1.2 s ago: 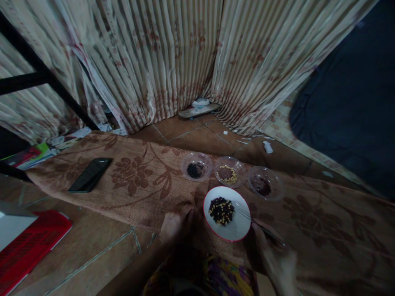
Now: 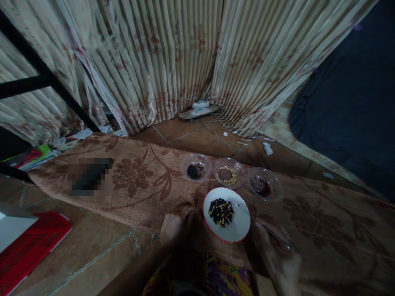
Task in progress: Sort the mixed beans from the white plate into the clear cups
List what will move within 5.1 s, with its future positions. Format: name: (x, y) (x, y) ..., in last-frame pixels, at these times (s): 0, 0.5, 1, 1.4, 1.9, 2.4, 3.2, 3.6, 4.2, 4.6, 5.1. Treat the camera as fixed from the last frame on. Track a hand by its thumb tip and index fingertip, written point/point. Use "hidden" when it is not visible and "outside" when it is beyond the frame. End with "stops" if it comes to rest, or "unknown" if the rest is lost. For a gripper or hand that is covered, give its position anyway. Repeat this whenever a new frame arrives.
metal chopsticks: (262, 225) (296, 212) (258, 223) (254, 223) (251, 224) (251, 225) (251, 226) (251, 226) (251, 227) (258, 225) (298, 208)
right hand: (258, 226)/(256, 224) (289, 208)/(287, 208) (253, 223)/(249, 221) (249, 224)/(246, 223) (249, 226)/(245, 224) (249, 227)/(247, 225) (249, 228)/(246, 226) (249, 228)/(245, 225) (249, 227)/(245, 224) (254, 227)/(250, 225) (294, 203)/(293, 203)

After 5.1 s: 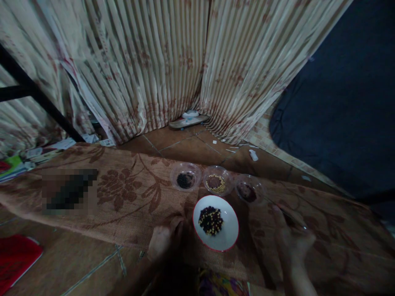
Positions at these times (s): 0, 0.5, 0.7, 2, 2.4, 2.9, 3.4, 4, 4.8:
metal chopsticks: (279, 210) (246, 233) (243, 234) (242, 233) (241, 233) (240, 233) (275, 220) (250, 235) (244, 235)
right hand: (275, 206)/(275, 206) (242, 233)/(242, 230) (240, 235)/(238, 233) (239, 233)/(237, 233) (239, 234)/(236, 233) (238, 233)/(235, 232) (265, 217)/(264, 217) (246, 237)/(245, 233) (242, 237)/(238, 234)

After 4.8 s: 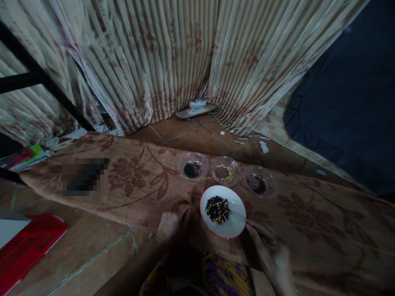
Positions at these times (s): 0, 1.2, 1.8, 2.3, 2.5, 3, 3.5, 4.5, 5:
metal chopsticks: (251, 225) (251, 225) (255, 226) (252, 226) (246, 229) (235, 224) (229, 214) (238, 232) (242, 235)
right hand: (249, 227)/(245, 224) (248, 227)/(245, 224) (251, 227)/(249, 226) (249, 227)/(247, 226) (244, 230)/(242, 229) (232, 223)/(226, 221) (227, 215)/(219, 212) (239, 237)/(232, 231) (242, 235)/(237, 227)

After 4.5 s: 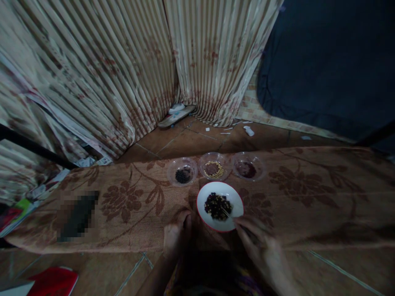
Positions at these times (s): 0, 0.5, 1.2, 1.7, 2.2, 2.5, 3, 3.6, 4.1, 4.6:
metal chopsticks: (236, 223) (241, 224) (253, 218) (248, 222) (249, 222) (250, 222) (250, 222) (247, 221) stops
right hand: (238, 227)/(231, 224) (241, 224)/(235, 218) (249, 221)/(245, 214) (246, 225)/(242, 221) (246, 224)/(243, 220) (247, 223)/(244, 220) (246, 223)/(244, 220) stops

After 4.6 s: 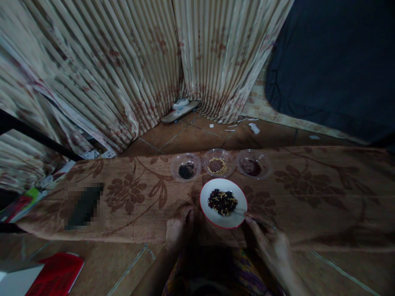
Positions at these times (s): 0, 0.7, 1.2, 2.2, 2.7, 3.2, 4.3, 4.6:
metal chopsticks: (251, 217) (284, 194) (288, 183) (259, 215) (256, 215) (261, 216) (260, 209) (253, 216)
right hand: (248, 218)/(245, 217) (274, 194)/(272, 194) (280, 182)/(281, 180) (255, 218)/(254, 214) (254, 219)/(252, 217) (257, 219)/(255, 217) (256, 211)/(255, 207) (248, 215)/(246, 214)

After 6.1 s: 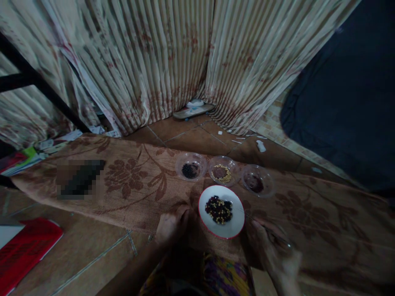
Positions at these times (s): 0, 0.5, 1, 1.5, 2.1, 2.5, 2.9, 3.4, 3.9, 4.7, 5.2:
metal chopsticks: (253, 229) (255, 230) (251, 228) (249, 228) (248, 229) (261, 225) (289, 195) (265, 222) (255, 228) (249, 229) (249, 228)

